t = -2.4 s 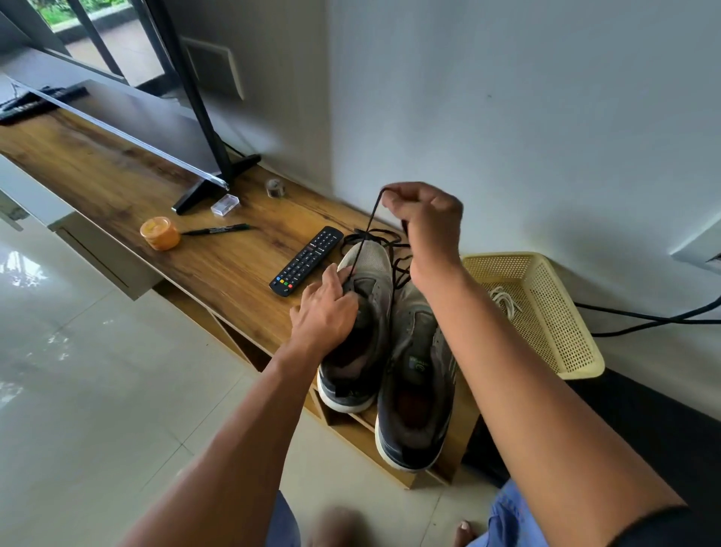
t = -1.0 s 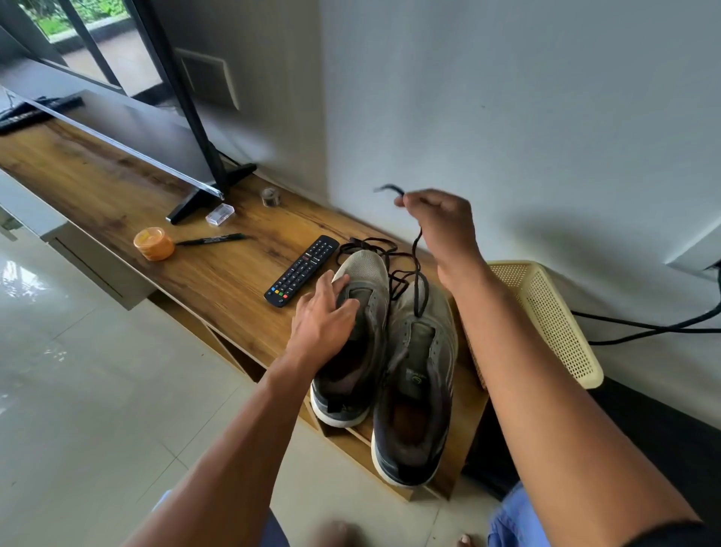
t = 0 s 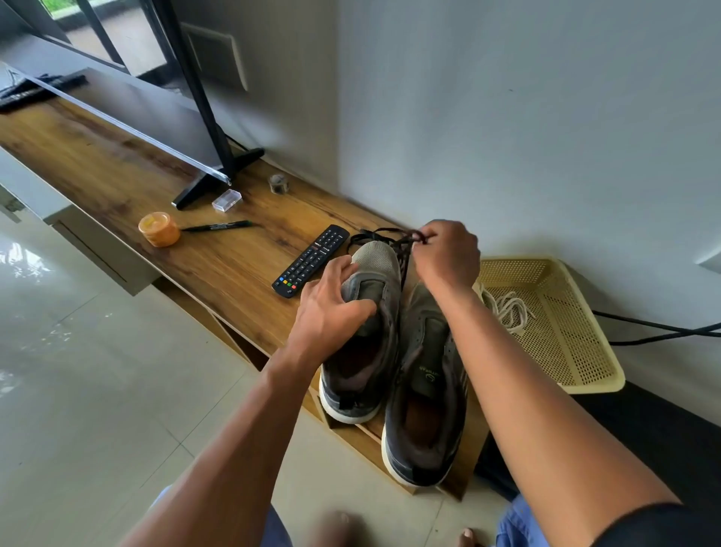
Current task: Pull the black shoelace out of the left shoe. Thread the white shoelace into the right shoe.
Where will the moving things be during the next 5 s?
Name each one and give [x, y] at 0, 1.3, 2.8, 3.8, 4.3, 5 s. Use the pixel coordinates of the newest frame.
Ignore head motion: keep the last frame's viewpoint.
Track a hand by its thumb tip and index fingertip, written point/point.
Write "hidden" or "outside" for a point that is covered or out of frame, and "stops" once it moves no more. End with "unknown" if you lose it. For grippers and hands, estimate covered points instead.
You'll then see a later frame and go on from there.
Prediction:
white shoelace: [509, 311] [509, 311] [517, 314] [474, 252] [426, 246] [447, 256]
grey sneaker: [363, 335] [411, 342] stops
left hand: [373, 309]/[350, 259] [483, 328]/[477, 297] [510, 320]/[514, 282] [428, 208]/[450, 216] [346, 190]/[363, 204] [395, 249]/[396, 242]
right hand: [420, 240]/[415, 239] [529, 286]/[523, 275] [521, 317]/[528, 309] [480, 268]/[474, 268] [473, 270]/[462, 281] [500, 247]/[488, 260]

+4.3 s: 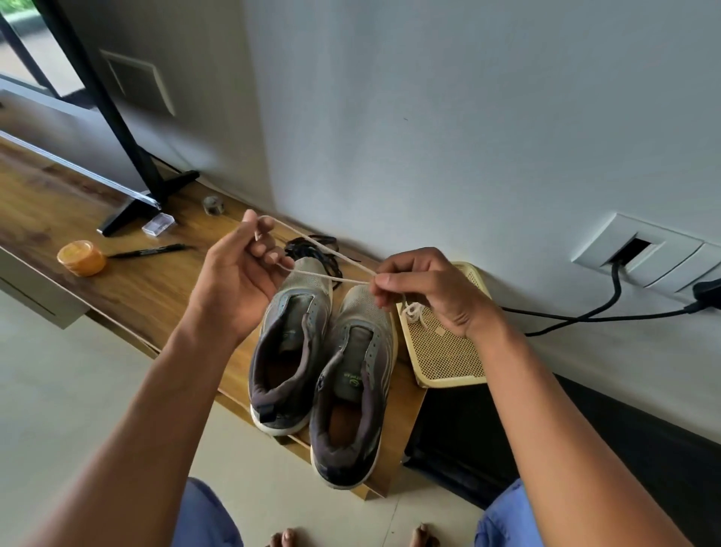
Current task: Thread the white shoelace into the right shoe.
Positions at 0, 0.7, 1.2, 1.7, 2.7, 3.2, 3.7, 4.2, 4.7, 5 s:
white shoelace: [332, 262] [353, 270] [364, 263] [353, 273] [290, 258] [277, 268] [318, 287] [341, 263] [322, 259] [323, 258]
left hand: [255, 215]/[271, 227] [310, 265]/[311, 260] [353, 269]/[349, 247] [343, 259]/[351, 262] [190, 253]/[189, 250] [160, 275]/[150, 274] [203, 289]/[187, 255] [353, 264]/[353, 278] [319, 256]/[317, 270] [315, 256]/[313, 265]
right hand: [377, 281]/[369, 291] [396, 259]/[385, 271] [370, 253]/[356, 261] [359, 262]/[343, 270] [395, 264]/[381, 273] [406, 260]/[392, 266] [389, 256]/[377, 265] [357, 265]/[342, 276] [366, 262]/[351, 267] [365, 268]/[354, 268]

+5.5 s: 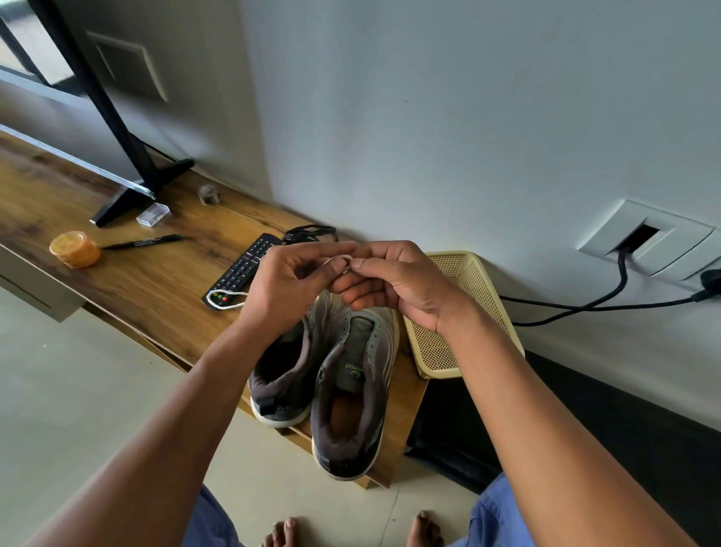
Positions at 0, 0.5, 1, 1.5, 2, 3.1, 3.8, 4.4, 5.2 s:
white shoelace: [333, 264] [303, 304] [303, 308] [304, 310] [307, 316] [237, 299] stops
left hand: [341, 263]/[349, 245] [337, 269]/[338, 259] [338, 269]/[338, 262] [340, 270]/[337, 263] [336, 272]/[331, 266] [334, 310]/[346, 305] [333, 317]/[346, 315] [335, 317]/[343, 309] [338, 314]/[350, 308]
right hand: [353, 267]/[340, 270] [361, 264]/[350, 261] [356, 270]/[351, 260] [352, 272]/[348, 261] [346, 284]/[352, 265] [363, 326]/[362, 320] [355, 322]/[361, 320] [351, 322]/[358, 321] [349, 321]/[358, 320]

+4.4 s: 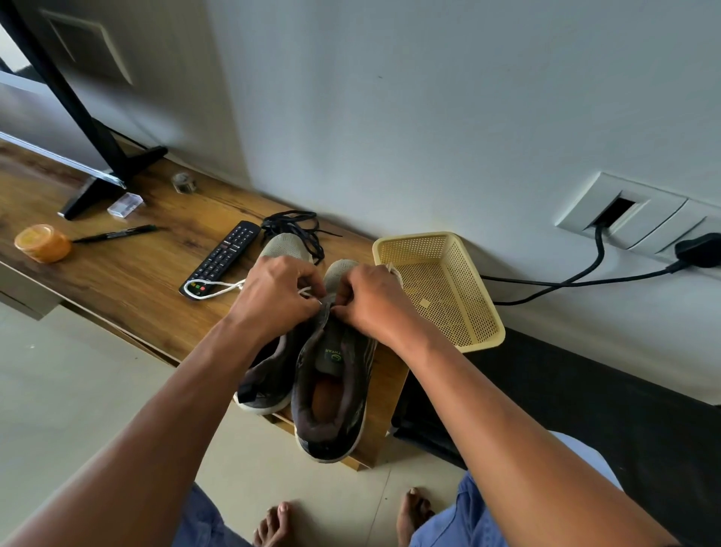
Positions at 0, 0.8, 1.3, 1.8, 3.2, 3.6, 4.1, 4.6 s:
left hand: [314, 302]/[323, 294] [318, 299]/[329, 292] [316, 299]/[327, 292] [306, 306]/[325, 300] [308, 304]/[328, 300] [333, 326]/[321, 312] [312, 310]/[324, 302] [317, 304]/[331, 294]

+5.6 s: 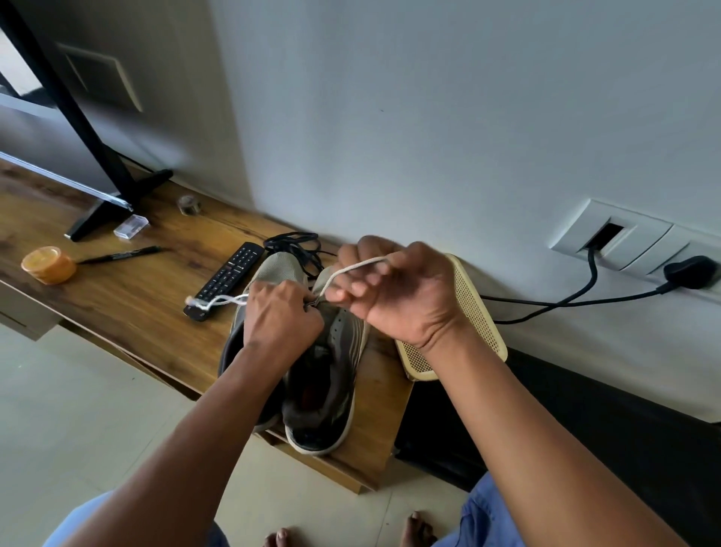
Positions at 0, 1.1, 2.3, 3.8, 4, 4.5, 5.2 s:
white shoelace: [327, 284] [324, 288] [237, 298] [245, 295] stops
left hand: [307, 310]/[310, 307] [336, 284]/[338, 221] [328, 300]/[332, 294] [335, 313]/[332, 318] [331, 315]/[331, 319] [328, 319]/[329, 322] [333, 313]/[336, 317]
right hand: [372, 259]/[376, 271] [345, 280]/[344, 294] [323, 315]/[356, 298] [360, 323]/[349, 316] [361, 324]/[349, 314] [361, 325]/[347, 315] [347, 327]/[345, 326]

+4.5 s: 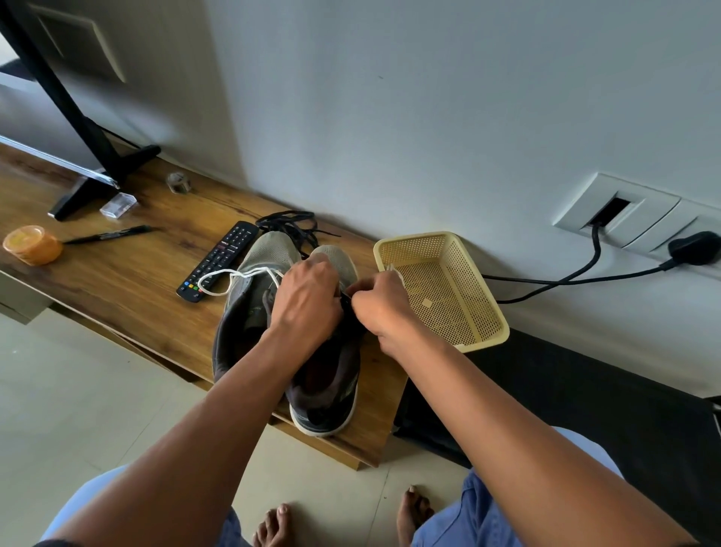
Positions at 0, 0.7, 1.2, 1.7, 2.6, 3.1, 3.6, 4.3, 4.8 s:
right hand: [360, 305]/[345, 295] [346, 307]/[344, 306] [353, 312]/[342, 301] [366, 310]/[344, 300] [365, 310]/[340, 295] [362, 309]/[338, 294] [357, 309]/[333, 292] [354, 310]/[332, 297] [339, 306]/[329, 302]

